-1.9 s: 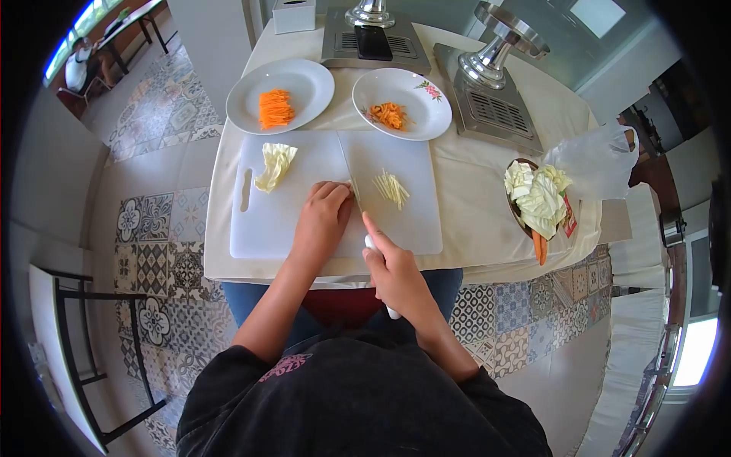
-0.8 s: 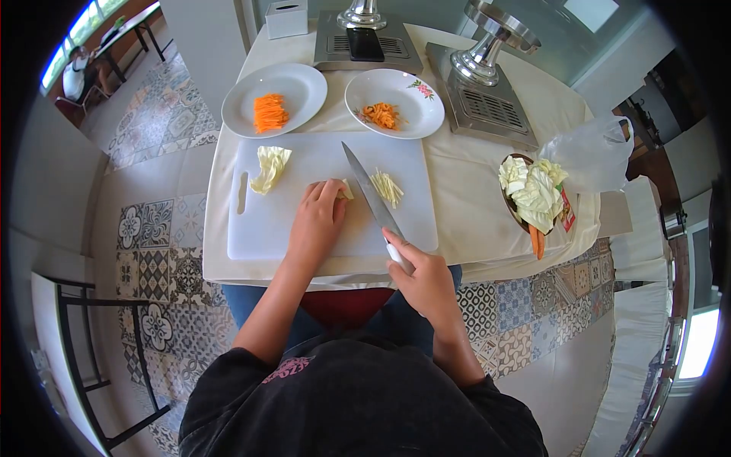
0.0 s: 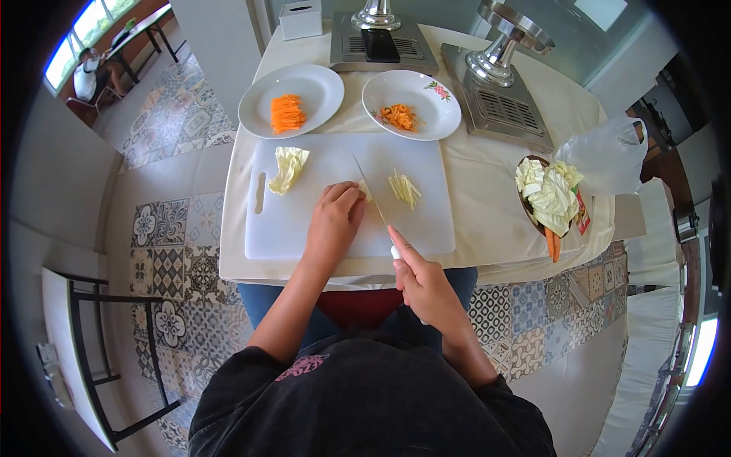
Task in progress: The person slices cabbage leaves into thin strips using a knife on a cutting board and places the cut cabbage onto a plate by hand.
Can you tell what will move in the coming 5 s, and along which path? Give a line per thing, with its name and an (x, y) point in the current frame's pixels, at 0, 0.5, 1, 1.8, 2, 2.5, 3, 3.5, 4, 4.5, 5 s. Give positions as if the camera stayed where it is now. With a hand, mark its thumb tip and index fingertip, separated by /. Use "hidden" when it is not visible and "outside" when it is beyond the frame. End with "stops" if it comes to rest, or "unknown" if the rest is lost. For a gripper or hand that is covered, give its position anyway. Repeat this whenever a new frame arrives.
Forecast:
left hand: (359, 203)/(360, 195) (359, 203)/(362, 192) (360, 202)/(361, 195) (359, 202)/(361, 196) (359, 201)/(359, 196) (358, 202)/(358, 194) (357, 206)/(378, 187) (360, 204)/(361, 198) stops

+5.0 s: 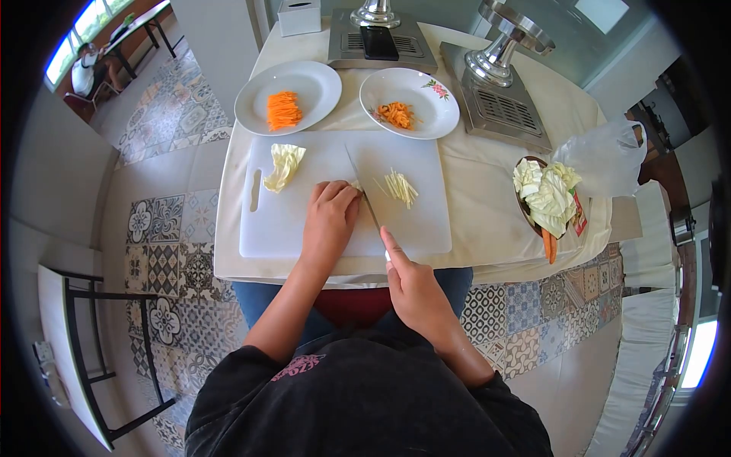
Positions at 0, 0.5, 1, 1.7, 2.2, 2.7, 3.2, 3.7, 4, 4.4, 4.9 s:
white-handled kitchen knife: (377, 223) (373, 217) (368, 218) (389, 216) (388, 216) (373, 220) (374, 217) (375, 218) (374, 212) (387, 238) (367, 208)
right hand: (388, 268)/(387, 227) (376, 265)/(382, 222) (380, 268)/(376, 228) (404, 264)/(397, 226) (401, 262)/(396, 224) (385, 264)/(381, 227) (390, 261)/(382, 224) (391, 260)/(382, 226) (386, 251)/(380, 219) (402, 282)/(397, 249) (377, 250)/(373, 214)

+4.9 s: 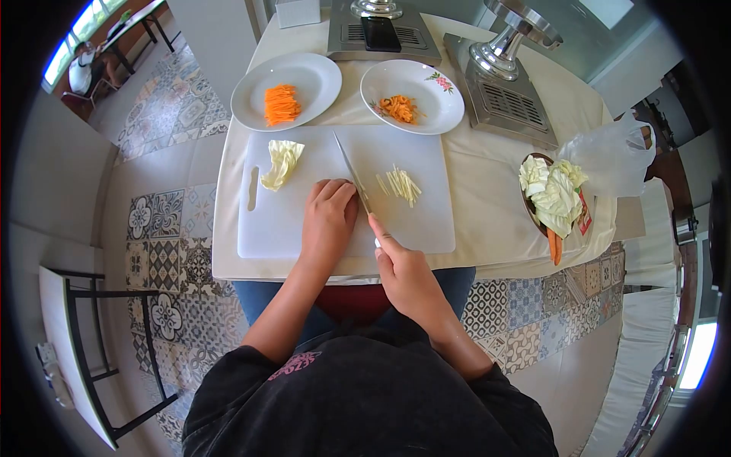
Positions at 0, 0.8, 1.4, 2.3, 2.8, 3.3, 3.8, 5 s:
white-handled kitchen knife: (368, 208) (396, 220) (398, 219) (393, 220) (421, 210) (424, 214) (377, 220) (376, 227)
left hand: (352, 198)/(354, 190) (354, 201)/(370, 185) (358, 205)/(393, 191) (352, 199)/(355, 185) (373, 184)/(379, 173) (360, 183)/(361, 170) (354, 200)/(353, 191) (353, 199)/(354, 190)
right hand: (378, 252)/(375, 214) (408, 265)/(399, 233) (409, 265)/(398, 235) (405, 266)/(400, 233) (426, 261)/(425, 228) (430, 264)/(429, 229) (393, 264)/(384, 226) (386, 271)/(382, 233)

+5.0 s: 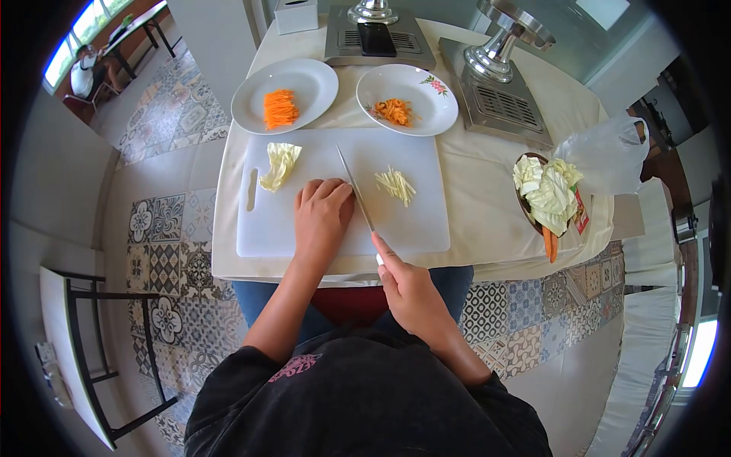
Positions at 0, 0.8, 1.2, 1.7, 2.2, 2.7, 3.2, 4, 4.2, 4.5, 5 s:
white-handled kitchen knife: (370, 225) (374, 227) (366, 217) (387, 216) (390, 215) (367, 221) (363, 217) (365, 218) (363, 223) (383, 225) (392, 221)
left hand: (349, 199)/(350, 190) (350, 198)/(349, 191) (348, 200)/(347, 193) (348, 201)/(347, 191) (348, 200)/(347, 192) (347, 198)/(346, 192) (347, 199)/(346, 191) (347, 197)/(345, 192) (345, 197)/(344, 192) (347, 197)/(346, 192) (352, 205)/(372, 186)
right hand: (380, 269)/(377, 231) (386, 268)/(381, 237) (380, 261)/(373, 227) (402, 260)/(396, 227) (399, 259)/(398, 226) (377, 264)/(374, 231) (373, 258)/(371, 223) (375, 259)/(372, 226) (374, 267)/(371, 232) (393, 271)/(388, 238) (398, 266)/(390, 237)

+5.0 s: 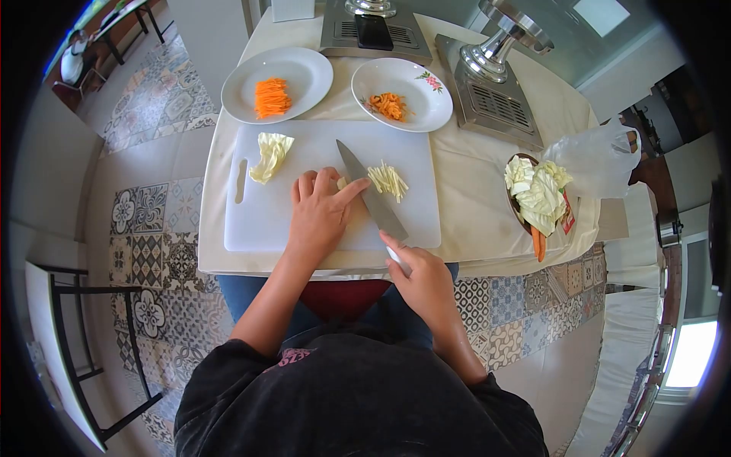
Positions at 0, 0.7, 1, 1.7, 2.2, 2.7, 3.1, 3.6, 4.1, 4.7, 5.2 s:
white-handled kitchen knife: (385, 217) (383, 218) (377, 213) (359, 214) (366, 225) (363, 225) (379, 222) (391, 219) (367, 218) (371, 225) (363, 214)
left hand: (344, 199)/(365, 180) (334, 193)/(333, 171) (337, 196)/(337, 183) stops
right hand: (390, 262)/(382, 233) (390, 264)/(382, 231) (387, 261)/(384, 227) (374, 256)/(368, 229) (378, 263)/(372, 236) (378, 267)/(373, 235) (390, 265)/(386, 232) (401, 263)/(398, 230) (379, 257)/(373, 226) (389, 261)/(379, 231) (379, 248)/(369, 217)

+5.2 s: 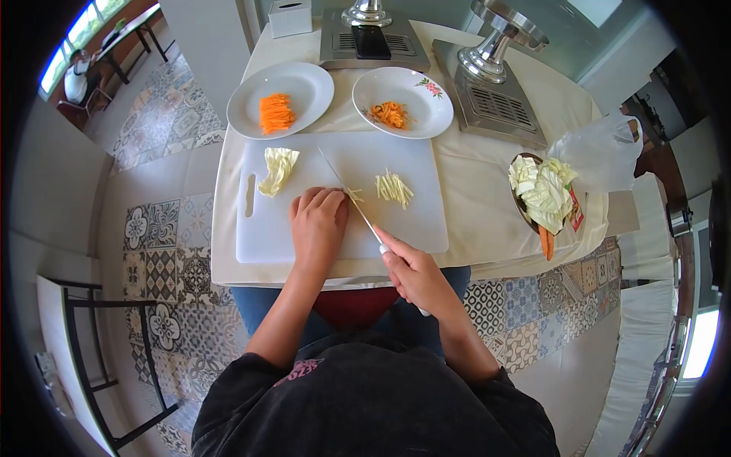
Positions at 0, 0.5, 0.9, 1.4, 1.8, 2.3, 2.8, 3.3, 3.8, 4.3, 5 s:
white-handled kitchen knife: (369, 223) (401, 228) (426, 240) (460, 242) (455, 241) (468, 264) (443, 275) (424, 255) (362, 156) (350, 136) (388, 153)
bunch of thin cabbage strips: (393, 189) (393, 189) (393, 189) (393, 189) (394, 194) (393, 191) (394, 191) (389, 186) (325, 103) (312, 101) (309, 102)
left hand: (343, 203)/(342, 197) (364, 195)/(364, 190) (372, 193)/(369, 186) (378, 193)/(397, 174) (380, 193)/(397, 190) (381, 196)/(392, 188) (383, 193)/(394, 185) (382, 186)/(389, 179) (316, 105)/(322, 99) (305, 104)/(312, 96) (299, 92)/(311, 84)
right hand: (386, 255)/(375, 225) (413, 266)/(406, 238) (445, 261)/(431, 234) (467, 280)/(467, 247) (455, 273)/(457, 245) (482, 315)/(483, 280) (451, 324)/(449, 289) (430, 302)/(431, 269) (377, 203)/(370, 169) (369, 169)/(358, 147) (408, 202)/(399, 169)

